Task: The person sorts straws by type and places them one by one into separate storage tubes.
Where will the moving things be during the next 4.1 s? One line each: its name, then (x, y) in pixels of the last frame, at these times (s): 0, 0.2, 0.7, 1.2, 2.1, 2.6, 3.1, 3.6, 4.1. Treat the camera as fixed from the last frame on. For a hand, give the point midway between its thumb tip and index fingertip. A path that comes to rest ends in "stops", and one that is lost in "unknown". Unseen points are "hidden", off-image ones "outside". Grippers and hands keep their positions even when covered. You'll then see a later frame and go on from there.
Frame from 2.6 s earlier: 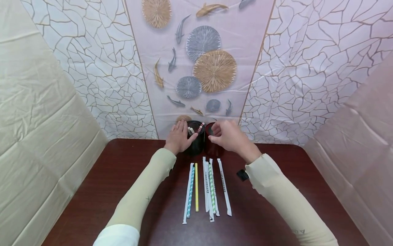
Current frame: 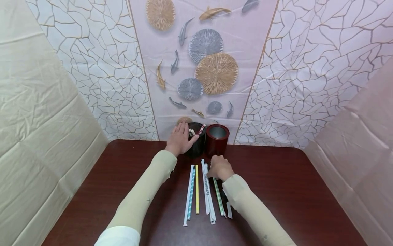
green striped straw: (218, 192) (218, 191) (221, 186) (223, 177) (217, 138) (212, 117) (206, 107) (200, 118) (191, 127)
right hand: (213, 173) (216, 172) (219, 167) (220, 161) (218, 123) (217, 103) (214, 97) (208, 106) (207, 112)

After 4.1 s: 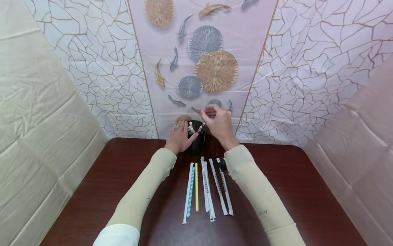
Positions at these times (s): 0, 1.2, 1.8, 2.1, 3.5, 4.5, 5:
yellow straw: (196, 187) (196, 187) (196, 187) (196, 187) (202, 184) (211, 176) (214, 162)
right hand: (207, 110) (210, 146) (206, 168) (203, 173) (202, 172) (213, 166) (216, 153)

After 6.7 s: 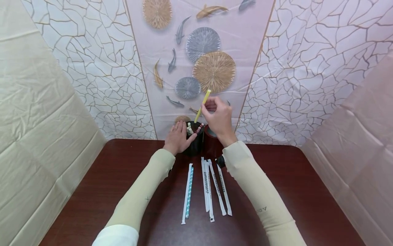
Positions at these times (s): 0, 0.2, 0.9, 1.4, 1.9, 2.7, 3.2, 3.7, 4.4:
yellow straw: (201, 109) (198, 113) (196, 129) stops
blue striped straw: (190, 192) (190, 192) (190, 192) (190, 192) (190, 192) (190, 192) (189, 192) (196, 191) (203, 184)
right hand: (207, 103) (205, 106) (208, 112) (206, 131) (205, 157) (198, 176) (197, 177) (198, 173) (206, 168)

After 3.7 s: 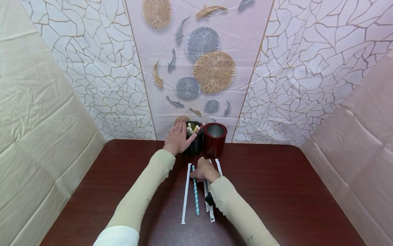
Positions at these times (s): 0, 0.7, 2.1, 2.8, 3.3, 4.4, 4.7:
blue striped straw: (196, 191) (203, 184) (212, 137) (201, 109) (198, 110) (201, 127) (201, 127)
right hand: (198, 174) (206, 168) (215, 123) (207, 98) (204, 98) (212, 108) (220, 111)

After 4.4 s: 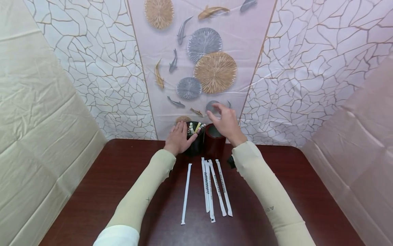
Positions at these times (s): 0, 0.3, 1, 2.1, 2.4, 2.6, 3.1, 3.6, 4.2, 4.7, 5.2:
right hand: (213, 109) (221, 111) (225, 128) (223, 131) stops

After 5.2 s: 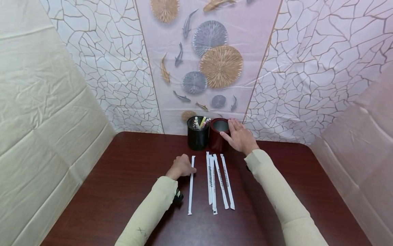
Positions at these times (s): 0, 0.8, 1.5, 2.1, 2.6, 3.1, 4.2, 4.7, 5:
plain white paper-wrapped straw: (192, 185) (188, 170) (186, 139) (194, 109) (206, 99) (210, 109) (218, 127) stops
left hand: (197, 170) (194, 154) (190, 126) (197, 99) (207, 93) (210, 106) (211, 116) (199, 134) (200, 145)

